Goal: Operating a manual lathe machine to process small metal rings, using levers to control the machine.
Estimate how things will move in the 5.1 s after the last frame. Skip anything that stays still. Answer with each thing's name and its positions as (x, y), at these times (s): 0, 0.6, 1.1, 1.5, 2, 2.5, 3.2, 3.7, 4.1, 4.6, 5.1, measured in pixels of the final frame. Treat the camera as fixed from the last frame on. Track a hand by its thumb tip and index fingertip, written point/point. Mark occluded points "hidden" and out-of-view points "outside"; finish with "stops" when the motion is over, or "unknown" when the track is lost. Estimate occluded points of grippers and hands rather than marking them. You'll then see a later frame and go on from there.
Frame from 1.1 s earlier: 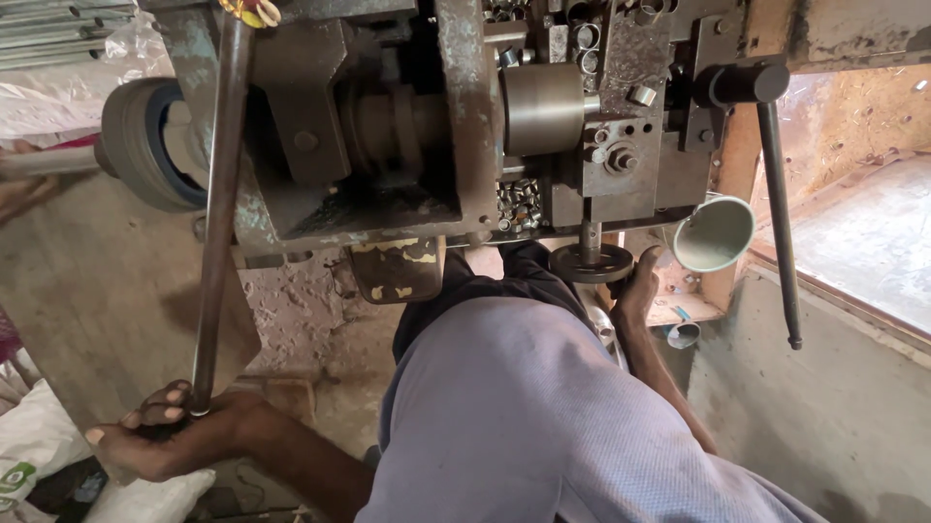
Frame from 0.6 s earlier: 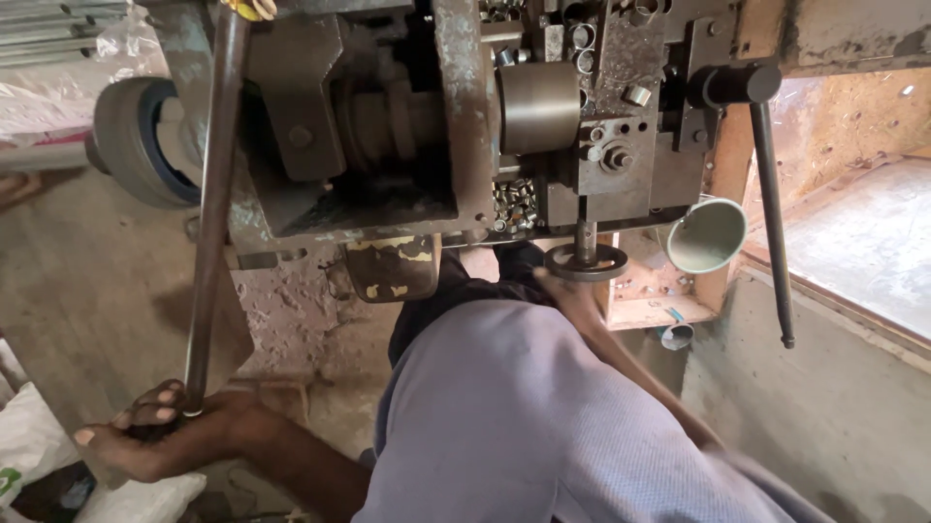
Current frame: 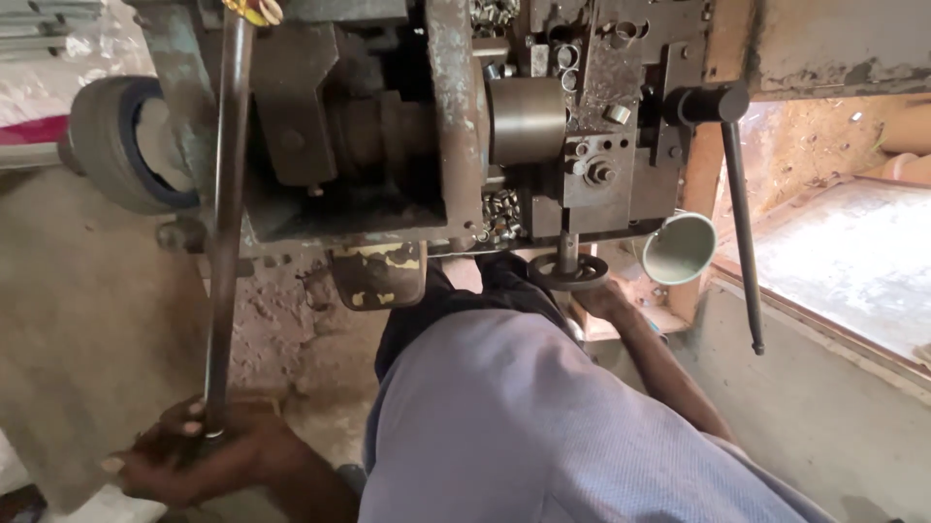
long steel lever: (225, 221) (205, 221) (201, 224) (204, 227) (210, 224) (216, 225) (243, 229) (227, 231) stops
left hand: (191, 401)/(122, 442) (82, 457)/(110, 437) (89, 450)/(80, 429) (56, 457)/(121, 427) (119, 426)/(60, 444) (141, 429)/(75, 458) (183, 424)/(134, 439) (115, 485)/(151, 435) (138, 475)/(112, 433) (180, 417)/(98, 455) (175, 416)/(98, 455)
right hand: (548, 274)/(543, 270) (532, 292)/(536, 296) (555, 293)/(550, 287) (631, 262)/(590, 270) (635, 258)/(588, 262) (597, 281)/(588, 280) (540, 284)/(537, 280) (594, 285)/(584, 277) (629, 274)/(595, 270) (644, 264)/(598, 266) (555, 283)/(554, 283)

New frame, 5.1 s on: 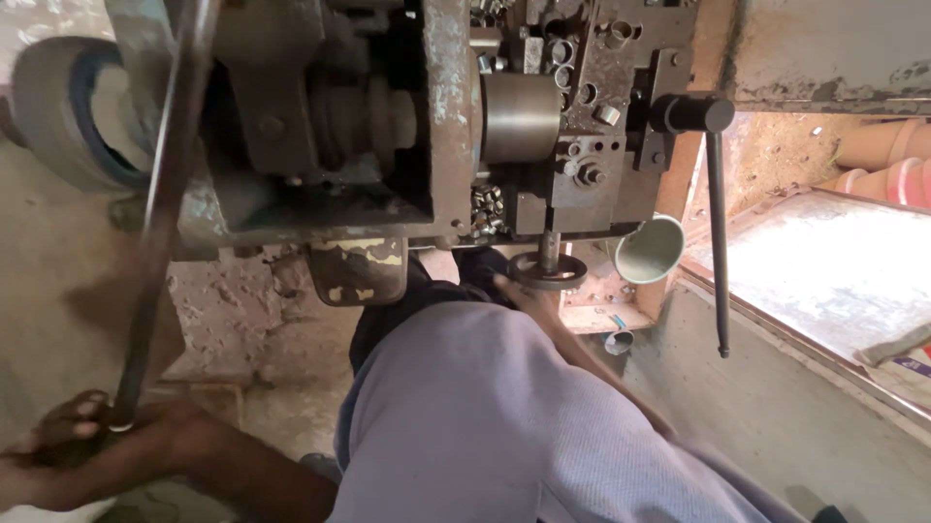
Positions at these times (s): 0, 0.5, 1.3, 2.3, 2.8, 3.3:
long steel lever: (161, 211) (183, 205) (170, 202) (171, 207) (176, 188) (158, 189)
left hand: (100, 408)/(2, 453) (129, 406)/(38, 468) (37, 465)/(51, 431) (6, 482)/(80, 435) (103, 394)/(0, 445) (102, 393)/(15, 456)
right hand: (523, 277)/(522, 277) (513, 284)/(512, 282) (539, 279)/(542, 269) (615, 257)/(567, 262) (509, 282)/(517, 273) (514, 275)/(516, 278)

